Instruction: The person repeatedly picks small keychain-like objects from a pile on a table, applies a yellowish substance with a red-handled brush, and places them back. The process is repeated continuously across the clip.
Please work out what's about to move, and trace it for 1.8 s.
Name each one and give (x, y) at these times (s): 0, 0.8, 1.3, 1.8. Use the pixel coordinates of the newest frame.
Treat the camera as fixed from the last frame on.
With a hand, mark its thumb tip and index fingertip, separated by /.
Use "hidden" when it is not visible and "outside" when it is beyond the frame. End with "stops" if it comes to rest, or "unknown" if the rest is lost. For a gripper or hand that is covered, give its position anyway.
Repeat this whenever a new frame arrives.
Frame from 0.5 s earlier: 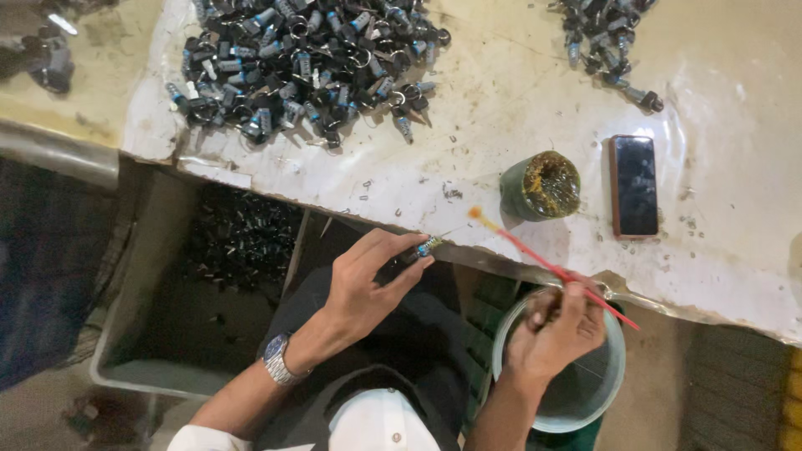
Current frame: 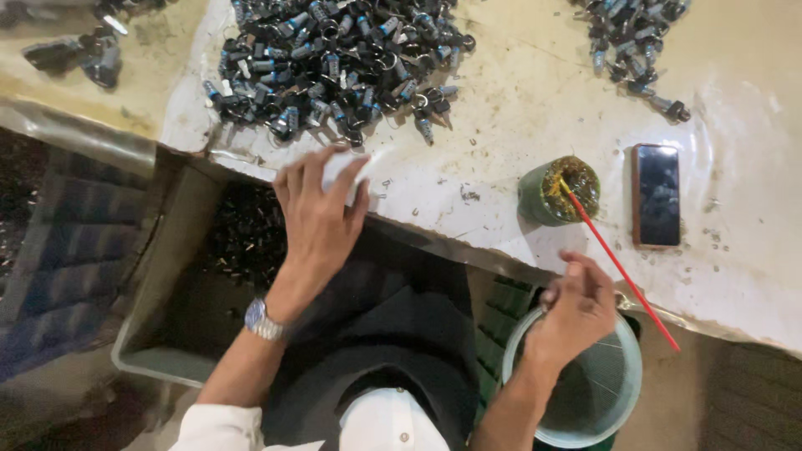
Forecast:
small lock cylinder with black key: hidden (382, 170) (453, 259) (468, 264)
left hand: (360, 185)/(358, 159) (390, 177)/(378, 157) (449, 272)/(448, 251) (453, 278)/(460, 258)
right hand: (571, 263)/(570, 256) (475, 245)/(483, 237) (470, 262)/(476, 253) (476, 271)/(486, 266)

